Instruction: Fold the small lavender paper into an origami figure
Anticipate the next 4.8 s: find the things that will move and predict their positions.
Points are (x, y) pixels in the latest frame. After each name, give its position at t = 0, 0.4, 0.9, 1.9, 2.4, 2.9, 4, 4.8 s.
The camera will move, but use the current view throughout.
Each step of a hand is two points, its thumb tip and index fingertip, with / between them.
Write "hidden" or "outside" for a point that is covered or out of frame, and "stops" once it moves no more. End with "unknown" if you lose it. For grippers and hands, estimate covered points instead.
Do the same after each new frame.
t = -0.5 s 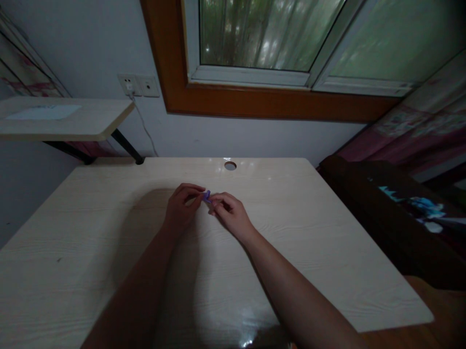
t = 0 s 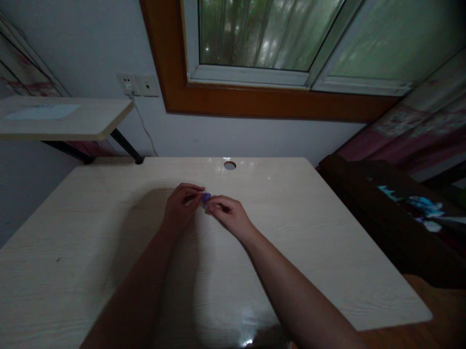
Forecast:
right hand: (210, 208)/(205, 205) (210, 208)/(206, 207) (211, 205)/(209, 204) (210, 207)/(208, 202) (211, 206)/(208, 205) (210, 209)/(209, 211) (210, 208)/(214, 200) (216, 206)/(212, 200)

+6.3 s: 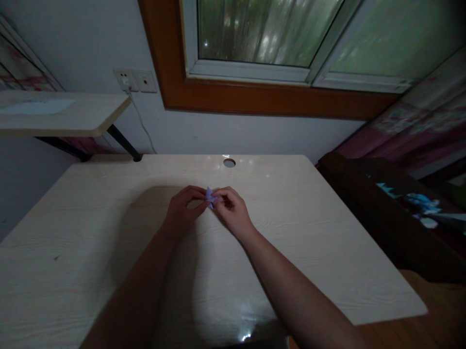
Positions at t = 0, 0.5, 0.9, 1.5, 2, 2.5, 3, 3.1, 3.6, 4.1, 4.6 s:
left hand: (209, 204)/(207, 201) (206, 199)/(207, 201) (207, 201)/(204, 189) (207, 204)/(210, 197) (208, 203)/(207, 199) (206, 202)/(209, 193) (205, 200)/(210, 197) (204, 199)/(209, 198) (205, 197)/(208, 195) (205, 197)/(207, 189) (207, 200)/(205, 192)

